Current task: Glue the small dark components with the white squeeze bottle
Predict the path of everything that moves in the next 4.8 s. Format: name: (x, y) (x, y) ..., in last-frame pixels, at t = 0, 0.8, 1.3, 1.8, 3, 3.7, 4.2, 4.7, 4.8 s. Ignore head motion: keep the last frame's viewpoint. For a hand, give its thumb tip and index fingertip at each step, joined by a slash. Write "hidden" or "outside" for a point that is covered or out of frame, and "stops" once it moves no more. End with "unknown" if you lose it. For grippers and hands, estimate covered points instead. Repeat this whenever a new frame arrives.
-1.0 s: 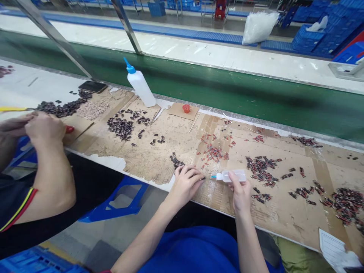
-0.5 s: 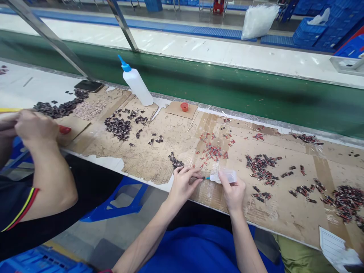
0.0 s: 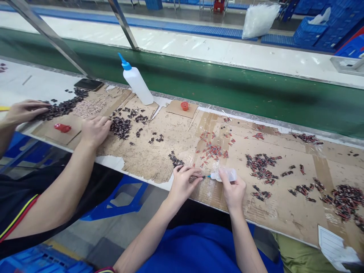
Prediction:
small white squeeze bottle with teal nozzle: (224, 175) (228, 177) (231, 174) (231, 174) (231, 174) (231, 174) (231, 174) (232, 175) (234, 174)
small dark component: (203, 177) (203, 176) (190, 170) (188, 167) (199, 174) (213, 177) hidden hidden hidden
tiny red piece: hidden hidden hidden (202, 159) (202, 174) (214, 177) hidden hidden hidden
left hand: (201, 178)/(202, 174) (200, 175)/(204, 175) (185, 171)/(190, 170) (183, 167)/(189, 167) (197, 176)/(202, 175) (209, 179)/(212, 169) (183, 164)/(188, 163) (191, 165)/(195, 168) (197, 169)/(201, 172)
right hand: (220, 170)/(219, 175) (225, 171)/(224, 175) (206, 164)/(212, 165) (200, 161)/(198, 162) (203, 177)/(200, 174) (214, 180)/(215, 176) (253, 169)/(260, 168) (231, 168)/(232, 169) (238, 167)/(234, 172)

